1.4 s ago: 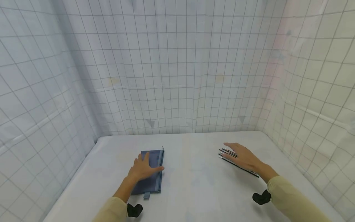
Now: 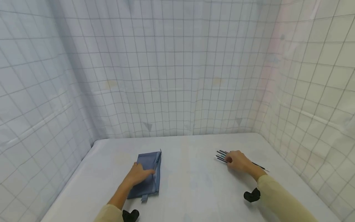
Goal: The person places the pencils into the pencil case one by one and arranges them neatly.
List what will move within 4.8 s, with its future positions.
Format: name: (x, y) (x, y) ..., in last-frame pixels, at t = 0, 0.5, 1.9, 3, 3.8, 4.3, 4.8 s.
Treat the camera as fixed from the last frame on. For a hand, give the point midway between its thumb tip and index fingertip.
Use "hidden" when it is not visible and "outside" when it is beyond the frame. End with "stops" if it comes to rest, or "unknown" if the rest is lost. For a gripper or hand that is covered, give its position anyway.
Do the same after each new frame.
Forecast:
thin dark pencil: (231, 165) (228, 164) (199, 162) (170, 168) (160, 170) (156, 172) (153, 172)
right hand: (220, 162) (215, 160) (187, 155) (164, 159) (154, 162) (152, 162) (151, 161)

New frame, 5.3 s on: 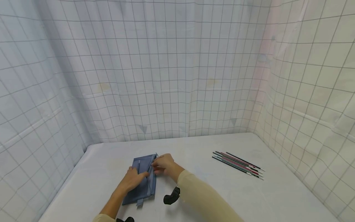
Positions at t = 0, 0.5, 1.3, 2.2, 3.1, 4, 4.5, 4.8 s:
right hand: (147, 163) (152, 160) (163, 157) (179, 152) (196, 152) (213, 156) (221, 163) (221, 165)

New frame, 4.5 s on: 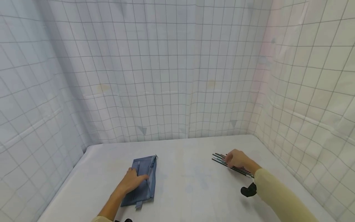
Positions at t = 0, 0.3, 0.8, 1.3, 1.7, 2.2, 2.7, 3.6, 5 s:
thin dark pencil: (230, 168) (230, 168) (229, 167) (227, 167) (228, 164) (224, 159) (219, 157) (207, 159) (180, 164)
right hand: (221, 164) (221, 166) (221, 167) (220, 166) (219, 164) (214, 160) (209, 157) (197, 159) (171, 163)

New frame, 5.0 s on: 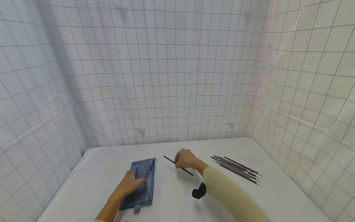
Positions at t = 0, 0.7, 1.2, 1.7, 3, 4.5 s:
thin dark pencil: (179, 166) (167, 172) (159, 180) (147, 183) (138, 180) (138, 180)
right hand: (170, 166) (159, 168) (151, 173) (144, 170) (143, 173) (160, 163)

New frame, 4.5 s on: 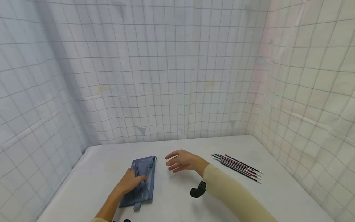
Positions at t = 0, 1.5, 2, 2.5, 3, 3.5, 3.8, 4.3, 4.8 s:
thin dark pencil: (240, 173) (240, 173) (240, 173) (240, 173) (239, 171) (240, 172) (240, 172) (238, 170) (231, 165)
right hand: (161, 161) (194, 157) (209, 158) (219, 162) (224, 169) (226, 168) (225, 168) (223, 167) (217, 163)

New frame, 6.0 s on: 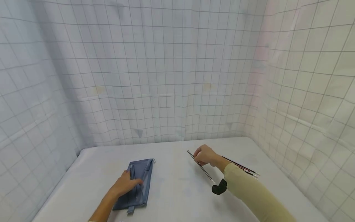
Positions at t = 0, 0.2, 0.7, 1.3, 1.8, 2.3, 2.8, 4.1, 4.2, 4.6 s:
thin dark pencil: (201, 166) (195, 168) (180, 173) (166, 177) (160, 182) (150, 185) (141, 181) stops
right hand: (189, 159) (183, 160) (168, 164) (155, 167) (150, 172) (142, 171) (141, 169) (155, 167) (157, 167) (165, 166)

